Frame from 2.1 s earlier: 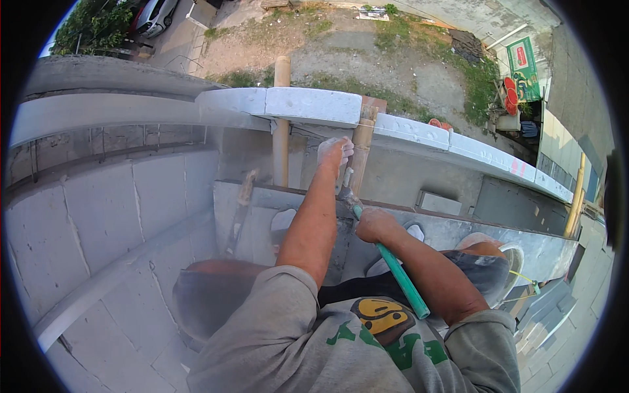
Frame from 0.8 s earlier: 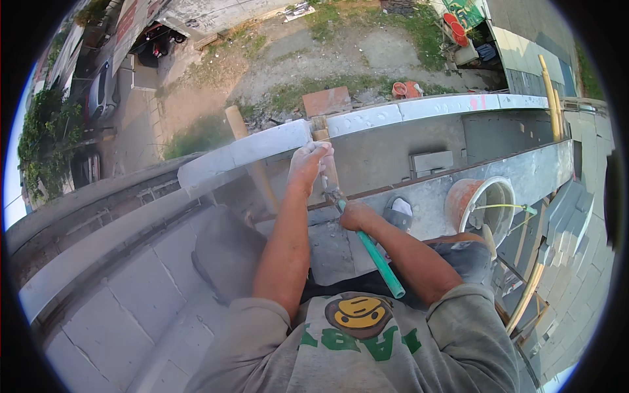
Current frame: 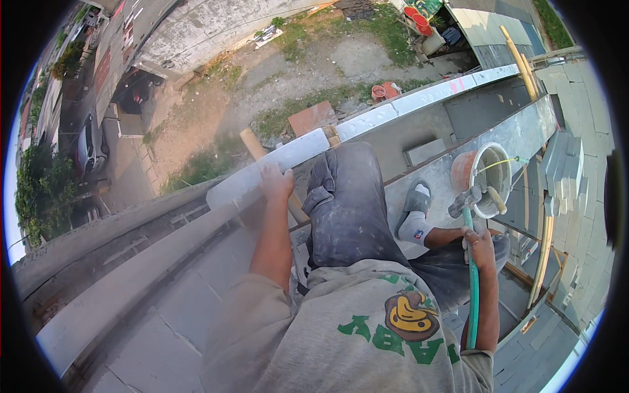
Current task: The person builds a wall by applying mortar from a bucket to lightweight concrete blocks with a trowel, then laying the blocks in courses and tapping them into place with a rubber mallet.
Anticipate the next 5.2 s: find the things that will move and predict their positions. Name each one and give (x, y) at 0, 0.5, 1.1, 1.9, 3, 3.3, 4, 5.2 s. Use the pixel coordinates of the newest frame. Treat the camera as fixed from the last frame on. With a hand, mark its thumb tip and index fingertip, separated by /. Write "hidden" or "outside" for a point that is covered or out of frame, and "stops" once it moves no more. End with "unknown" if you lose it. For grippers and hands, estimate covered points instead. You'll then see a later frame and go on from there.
hammer with green handle: (472, 263) (460, 272) (456, 275) (461, 298) (376, 291) (374, 302) hidden hidden
trowel with wooden handle: (489, 191) (489, 191) (489, 191) (489, 191) (489, 191) (489, 191) (489, 191) (485, 173)
left hand: (288, 171)/(273, 163) (292, 171)/(270, 164) (292, 167)/(270, 162) (280, 166)/(258, 165) (284, 122)/(276, 124) (318, 113)/(310, 111) (298, 118)/(289, 119) (390, 134)/(379, 123)
right hand: (466, 228)/(465, 235) (451, 237)/(450, 242) (454, 236)/(453, 240) (471, 260)/(468, 264) (371, 293)/(377, 296) (366, 303)/(371, 307) (491, 233)/(498, 236) (483, 174)/(483, 172)

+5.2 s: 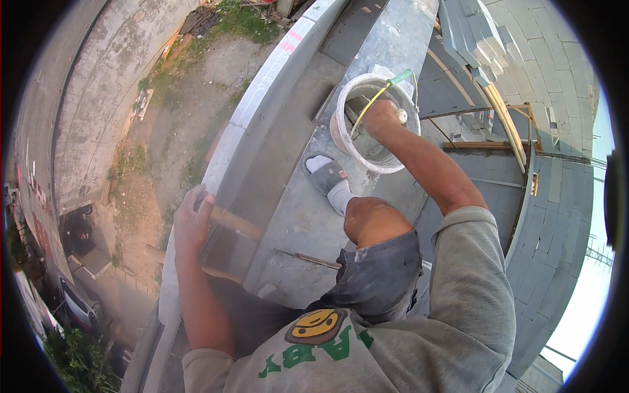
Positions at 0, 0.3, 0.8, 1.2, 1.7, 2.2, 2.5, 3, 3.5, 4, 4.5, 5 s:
trowel with wooden handle: (371, 120) (369, 125) (382, 140) (384, 156) (411, 168) (382, 161) (294, 163) (233, 147) (246, 118) (230, 151) (236, 149) (264, 110)
left hand: (211, 198)/(202, 188) (219, 198)/(211, 186) (228, 195)/(219, 184) (223, 192)/(215, 182) (220, 191)/(212, 181) (175, 194)/(167, 182) (147, 236)/(140, 227) (189, 344)/(182, 344) (197, 301)/(183, 304) (206, 283)/(186, 283) (212, 283)/(189, 280) (216, 279)/(195, 273)
right hand: (371, 120)/(371, 115) (377, 136)/(376, 132) (398, 153)/(396, 146) (393, 172)/(393, 164) (418, 182)/(418, 185) (407, 171)/(405, 171) (300, 166)/(302, 156) (252, 148)/(242, 144) (264, 110)/(252, 110) (237, 154)/(236, 146) (240, 153)/(240, 144) (272, 111)/(273, 105)

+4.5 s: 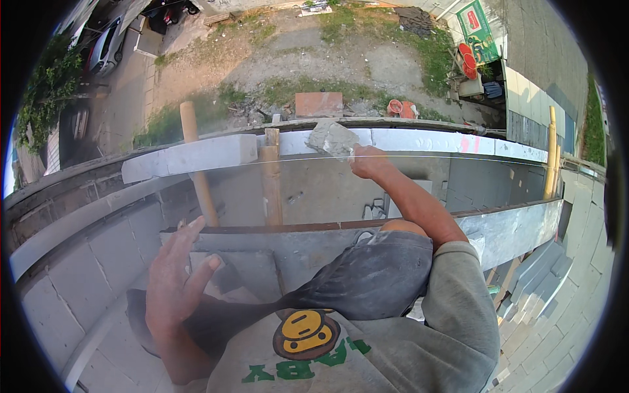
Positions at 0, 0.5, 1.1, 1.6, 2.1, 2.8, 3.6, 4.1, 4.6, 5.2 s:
trowel with wooden handle: (349, 151) (400, 158) (377, 176) (396, 159) (346, 159) (430, 163) (470, 179) (455, 173) (349, 163) (324, 166)
left hand: (220, 262)/(198, 222) (226, 263)/(210, 224) (256, 250)/(241, 214) (247, 252)/(233, 213) (254, 251)/(239, 213) (254, 243)/(243, 213) (268, 240)/(255, 228) (276, 235)/(264, 222) (275, 243)/(265, 225) (276, 250)/(265, 232)
right hand: (350, 161)/(357, 154) (404, 170)/(409, 165) (386, 191)/(387, 180) (405, 182)/(405, 169) (348, 175)/(354, 169) (431, 175)/(437, 172) (469, 184)/(475, 187) (457, 180)/(464, 183) (350, 166)/(357, 168) (328, 173)/(338, 172)

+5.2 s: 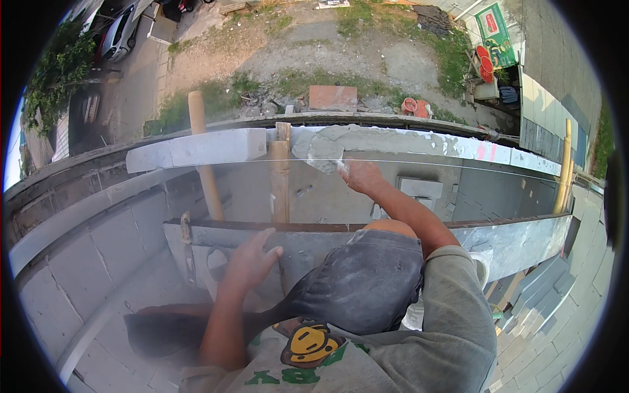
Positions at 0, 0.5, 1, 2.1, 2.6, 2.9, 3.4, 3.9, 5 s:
trowel with wooden handle: (336, 163) (378, 181) (424, 166) (462, 164) (479, 169) (450, 173) (409, 121) (373, 129) (361, 170)
left hand: (280, 251)/(270, 231) (289, 242)/(281, 222) (293, 235)/(284, 217) (293, 233)/(285, 214) (294, 235)/(284, 218) (303, 236)/(294, 220) (300, 237)/(289, 219) (297, 243)/(287, 224) (297, 244)/(288, 229)
right hand: (340, 171)/(350, 171) (382, 191)/(392, 184) (425, 177)/(435, 177) (461, 170)/(467, 171) (479, 171)/(483, 177) (455, 182)/(464, 178) (415, 139)/(416, 129) (383, 147)/(385, 138) (364, 176)/(365, 166)

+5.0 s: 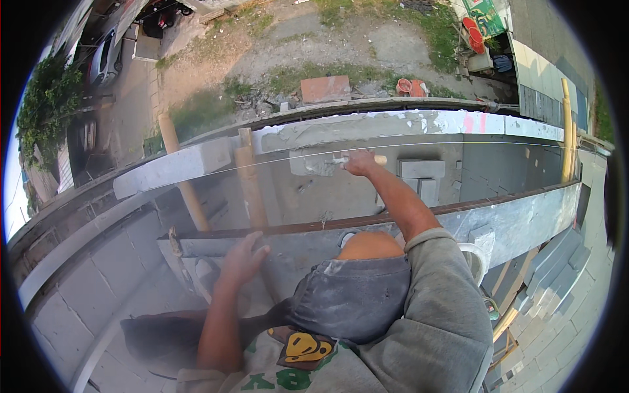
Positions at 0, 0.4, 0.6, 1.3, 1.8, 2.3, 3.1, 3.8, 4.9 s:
trowel with wooden handle: (336, 162) (374, 154) (394, 152) (446, 155) (458, 165) (472, 143) (474, 140) (418, 116) (424, 149)
left hand: (267, 250)/(258, 235) (266, 248)/(258, 234) (268, 245)/(261, 231) (271, 239)/(263, 226) (269, 244)/(260, 232) (272, 242)/(263, 230) (274, 240)/(266, 230) (276, 238)/(268, 227) (272, 229)/(267, 217)
right hand: (339, 168)/(341, 157) (383, 163)/(385, 150) (404, 161)/(405, 149) (449, 165)/(457, 164) (460, 172)/(464, 170) (470, 163)/(478, 160) (480, 164)/(481, 155) (427, 142)/(427, 133) (419, 150)/(420, 156)

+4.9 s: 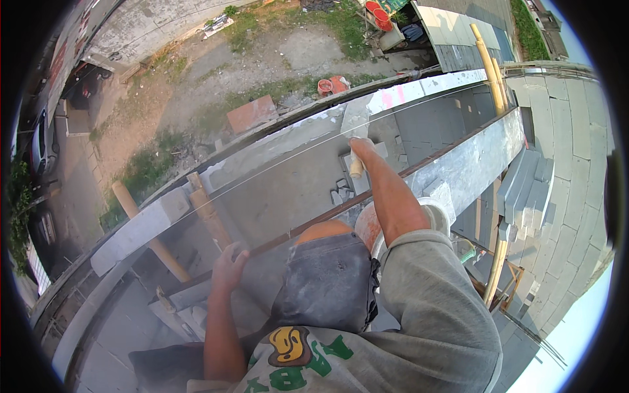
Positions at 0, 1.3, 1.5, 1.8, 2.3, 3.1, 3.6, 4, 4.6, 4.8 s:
trowel with wooden handle: (354, 137) (336, 170) (371, 210) (467, 305) (413, 263) (412, 285) (444, 332) (355, 274) (364, 147) (367, 133)
left hand: (245, 254)/(237, 246) (204, 263)/(197, 247) (239, 274)/(231, 258) (266, 294)/(263, 267) (240, 281)/(239, 256) (254, 266)/(255, 243) (248, 271)/(247, 243) (237, 291)/(235, 260) (216, 328)/(212, 299) (218, 328)/(213, 300)
right hand: (349, 139)/(352, 144) (336, 167)/(336, 172) (373, 213)/(368, 218) (452, 338)/(454, 326) (411, 265)/(414, 260) (403, 304)/(412, 294) (432, 353)/(429, 349) (350, 287)/(354, 282) (342, 159)/(360, 155) (347, 149)/(366, 143)

